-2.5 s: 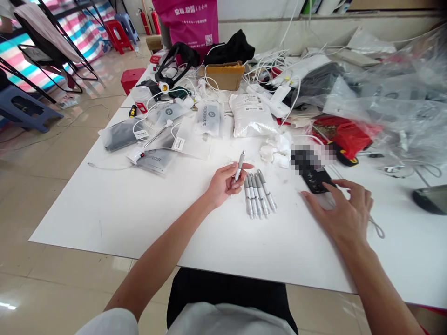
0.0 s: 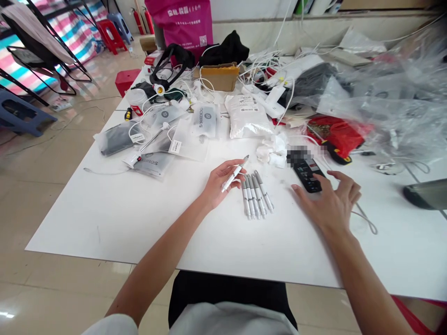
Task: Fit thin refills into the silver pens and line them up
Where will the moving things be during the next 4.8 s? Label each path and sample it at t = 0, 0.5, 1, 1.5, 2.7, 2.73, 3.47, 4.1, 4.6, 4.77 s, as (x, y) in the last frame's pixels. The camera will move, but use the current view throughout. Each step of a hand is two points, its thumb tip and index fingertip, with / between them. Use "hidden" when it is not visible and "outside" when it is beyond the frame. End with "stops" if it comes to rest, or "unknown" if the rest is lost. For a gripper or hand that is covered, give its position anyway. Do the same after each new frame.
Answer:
silver and white pen: (235, 173) (237, 168) (226, 168) (212, 165) (212, 169) (212, 170) (251, 189) (298, 181) (287, 171) (293, 176)
left hand: (241, 172)/(244, 163) (238, 163)/(247, 168) (229, 160)/(233, 157) (194, 149)/(205, 171) (195, 151)/(203, 171) (197, 151)/(204, 170) (255, 182)/(264, 185) (239, 168)/(236, 170) (259, 186)/(253, 177) (259, 188)/(258, 180)
right hand: (295, 186)/(311, 176) (298, 186)/(313, 177) (298, 185)/(315, 177) (300, 186)/(313, 182) (303, 186)/(310, 183) (302, 186)/(307, 183) (266, 161)/(259, 166) (319, 155)/(322, 169) (319, 148)/(312, 161) (330, 163)/(309, 168)

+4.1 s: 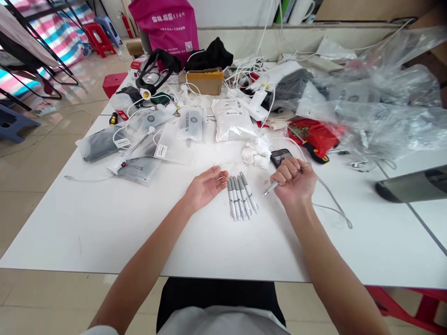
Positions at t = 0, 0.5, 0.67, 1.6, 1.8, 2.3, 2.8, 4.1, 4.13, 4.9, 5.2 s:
silver and white pen: (278, 181) (266, 173) (271, 177) (266, 180) (286, 181) (258, 185) (249, 179) stops
silver and white pen: (231, 199) (231, 199) (231, 199) (231, 199) (231, 199) (231, 199) (231, 199) (231, 169) stops
left hand: (220, 171)/(219, 173) (240, 188)/(235, 180) (241, 190)/(240, 182) (232, 186)/(233, 182) (230, 183)/(231, 179) (233, 186)/(231, 178) (233, 187)/(229, 180) (217, 164)/(218, 155) (217, 164)/(218, 154) (221, 167)/(218, 155) (221, 167)/(222, 163)
right hand: (295, 157)/(299, 169) (293, 150)/(288, 163) (303, 164)/(286, 170) (278, 196)/(276, 187) (292, 188)/(282, 187) (263, 191)/(261, 189) (240, 205)/(245, 181) (235, 175)/(229, 173) (235, 177)/(229, 175) stops

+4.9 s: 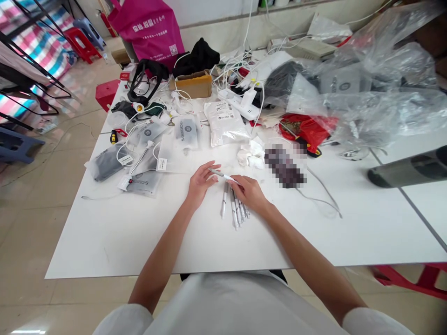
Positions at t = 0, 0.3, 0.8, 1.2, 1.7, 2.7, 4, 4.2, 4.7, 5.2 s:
silver and white pen: (226, 177) (226, 178) (225, 178) (224, 178) (225, 179) (215, 171) (216, 175) (212, 173) (218, 177) (216, 175)
left hand: (218, 177)/(215, 165) (219, 177)/(219, 172) (217, 175)/(217, 176) (219, 177)/(219, 173) (218, 176)/(216, 177) (202, 166)/(205, 166) (216, 174)/(216, 176) (212, 172)/(213, 173) (217, 176)/(216, 176) (215, 175)/(216, 173)
right hand: (231, 183)/(228, 182) (230, 184)/(228, 183) (230, 183)/(230, 181) (230, 182)/(225, 178) (232, 181)/(228, 179) (235, 179)/(229, 176) (231, 182)/(229, 179) (234, 180)/(231, 177) (232, 183)/(229, 177) (222, 179)/(220, 177)

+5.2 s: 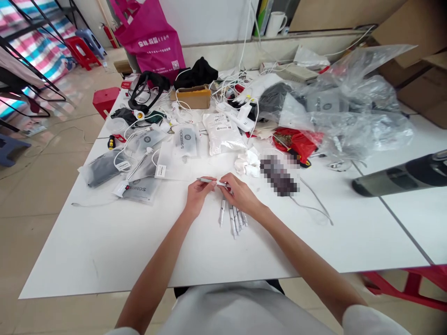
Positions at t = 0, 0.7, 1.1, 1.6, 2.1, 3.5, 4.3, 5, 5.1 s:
silver and white pen: (216, 182) (216, 183) (221, 186) (222, 185) (223, 182) (226, 187) stops
left hand: (215, 183)/(215, 180) (217, 185)/(217, 182) (223, 189)/(223, 183) (218, 184)/(216, 182) (215, 182)/(215, 175) (220, 187)/(220, 179) (217, 183)/(218, 179) stops
right hand: (221, 186)/(220, 184) (222, 188)/(221, 184) (228, 190)/(225, 188) (228, 189)/(225, 187) (229, 188)/(225, 185) (226, 190)/(228, 189) (228, 189)/(227, 188) (227, 191)/(225, 190) (226, 192)/(224, 193)

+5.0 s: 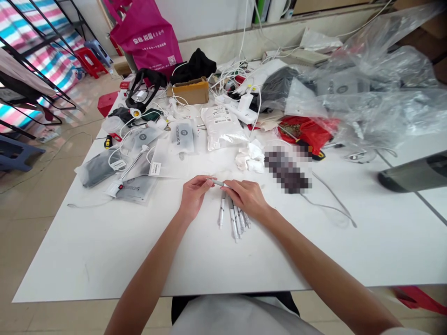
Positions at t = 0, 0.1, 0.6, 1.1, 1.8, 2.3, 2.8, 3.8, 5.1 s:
silver and white pen: (222, 184) (221, 185) (234, 174) (261, 176) (262, 177) (259, 176) (243, 199) (246, 210) (246, 210)
silver and white pen: (221, 210) (221, 210) (221, 210) (221, 210) (221, 210) (216, 206) (215, 209) (230, 182) (227, 190)
left hand: (212, 181)/(212, 180) (212, 181)/(212, 180) (213, 183)/(215, 179) (198, 176)/(210, 179) (212, 181)/(216, 183) (222, 197)/(226, 190) (227, 196)/(227, 190) (214, 184)/(211, 183) (219, 187)/(224, 183)
right hand: (224, 189)/(223, 188) (224, 189)/(222, 191) (250, 163)/(243, 171) (283, 153)/(276, 176) (279, 155)/(276, 176) (281, 170)/(265, 177) (241, 218)/(241, 205) (236, 190)/(233, 185) (232, 193)/(233, 194)

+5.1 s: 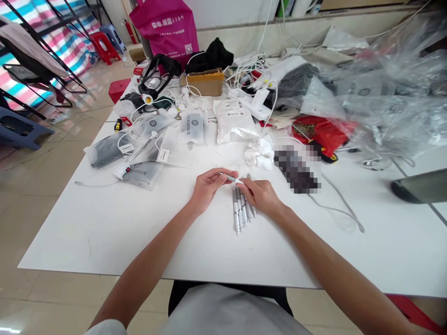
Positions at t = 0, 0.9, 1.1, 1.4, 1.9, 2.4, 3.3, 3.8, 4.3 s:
silver and white pen: (235, 181) (235, 180) (233, 177) (231, 177) (230, 177) (230, 174) (227, 170) (233, 179) (234, 176)
left hand: (228, 176)/(233, 173) (231, 178)/(229, 173) (230, 175)/(226, 178) (229, 175)/(224, 176) (227, 173)/(223, 179) (223, 169)/(220, 175) (212, 162)/(213, 167) (233, 178)/(228, 179) (233, 182)/(237, 180)
right hand: (239, 186)/(239, 188) (240, 185)/(237, 181) (240, 183)/(238, 181) (238, 183)/(237, 179) (236, 183)/(235, 179) (244, 180)/(241, 177) (246, 178)/(241, 176) (242, 182)/(239, 176) (239, 177)/(236, 164)

